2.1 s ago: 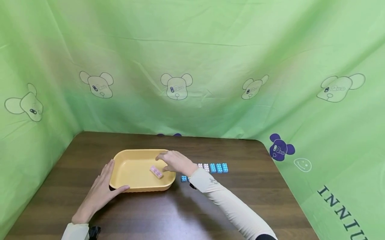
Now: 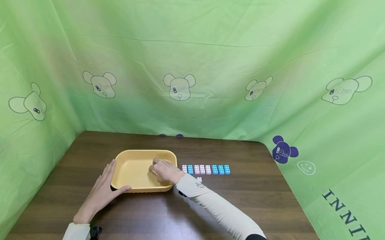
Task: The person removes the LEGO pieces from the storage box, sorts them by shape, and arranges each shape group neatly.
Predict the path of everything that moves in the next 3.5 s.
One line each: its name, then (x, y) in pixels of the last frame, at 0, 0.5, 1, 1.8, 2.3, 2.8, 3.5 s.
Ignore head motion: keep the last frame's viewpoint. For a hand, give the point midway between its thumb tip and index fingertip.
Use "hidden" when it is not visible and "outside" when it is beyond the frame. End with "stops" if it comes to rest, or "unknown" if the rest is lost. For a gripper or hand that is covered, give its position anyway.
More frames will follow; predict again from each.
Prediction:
long pink LEGO brick: hidden hidden (159, 171) (163, 170) (175, 171) (187, 176) (191, 186)
right hand: (165, 174) (165, 172) (167, 171) (172, 171) (183, 172) (196, 177) (200, 187)

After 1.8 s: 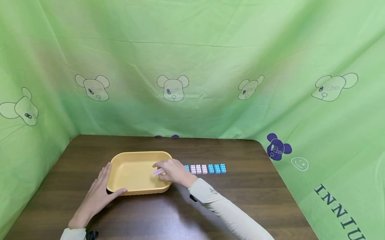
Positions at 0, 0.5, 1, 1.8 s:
long pink LEGO brick: (159, 171) (171, 171) (183, 176) (188, 186)
right hand: (168, 172) (179, 172) (192, 177) (197, 187)

